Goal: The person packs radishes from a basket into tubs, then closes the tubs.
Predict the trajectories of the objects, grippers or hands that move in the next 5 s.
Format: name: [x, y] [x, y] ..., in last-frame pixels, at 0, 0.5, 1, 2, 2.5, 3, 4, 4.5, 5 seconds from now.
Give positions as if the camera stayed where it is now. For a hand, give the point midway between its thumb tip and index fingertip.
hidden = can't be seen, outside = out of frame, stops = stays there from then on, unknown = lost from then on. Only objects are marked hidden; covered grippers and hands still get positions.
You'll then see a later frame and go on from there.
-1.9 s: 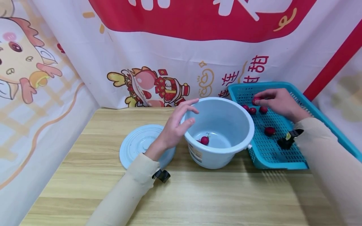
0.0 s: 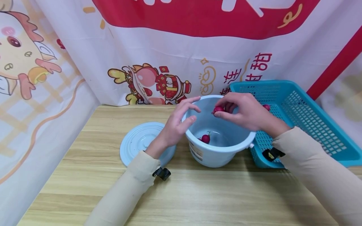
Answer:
red radish: [218, 110] [222, 145] hidden hidden hidden hidden hidden hidden hidden
right hand: [213, 112] [215, 111] [217, 109] [243, 97] [243, 102] [243, 105] [245, 108] stops

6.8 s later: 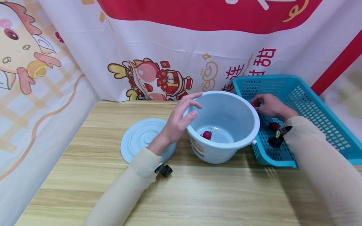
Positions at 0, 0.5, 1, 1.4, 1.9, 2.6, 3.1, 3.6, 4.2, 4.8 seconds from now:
red radish: [257, 104] [252, 96] [250, 76] [223, 103] [219, 111] [224, 142] stops
right hand: [248, 107] [248, 92] [247, 74] [218, 100] [214, 111] [217, 107] [236, 92] [261, 101] [268, 122] [265, 126]

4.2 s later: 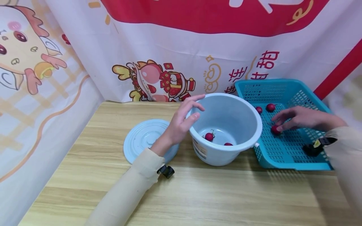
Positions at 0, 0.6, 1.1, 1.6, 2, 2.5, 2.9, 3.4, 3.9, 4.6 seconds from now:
red radish: [276, 130] [273, 129] [271, 129] [272, 129] [271, 129] [270, 129] [271, 128] [271, 129] [270, 117] [245, 93]
right hand: [271, 124] [268, 128] [267, 128] [267, 129] [267, 129] [268, 126] [268, 125] [268, 126] [267, 118] [242, 92]

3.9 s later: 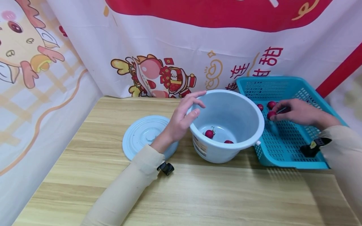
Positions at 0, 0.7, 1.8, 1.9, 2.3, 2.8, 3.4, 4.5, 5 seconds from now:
red radish: [272, 116] [247, 91] [239, 94] [238, 95] [230, 112] [205, 129] stops
right hand: [268, 116] [244, 90] [234, 96] [233, 97] [232, 98] [235, 96] [248, 100] unknown

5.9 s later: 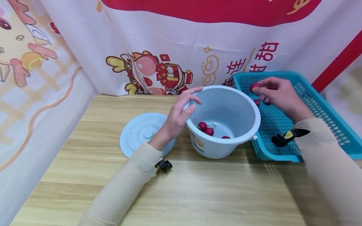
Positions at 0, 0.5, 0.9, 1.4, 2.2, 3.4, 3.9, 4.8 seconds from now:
red radish: [255, 88] [245, 89] [237, 97] [238, 96] [206, 129] stops
right hand: [249, 88] [242, 88] [236, 95] [235, 96] [235, 95] [253, 83] [256, 86] [255, 96]

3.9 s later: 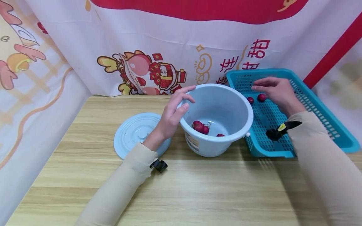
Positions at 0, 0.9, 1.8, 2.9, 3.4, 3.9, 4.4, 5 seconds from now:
red radish: [250, 100] [250, 100] [254, 102] hidden [251, 81] [222, 93] [217, 102] [220, 127]
right hand: [249, 84] [248, 94] [242, 100] [239, 101] [244, 79] [217, 93] [212, 102] [214, 102]

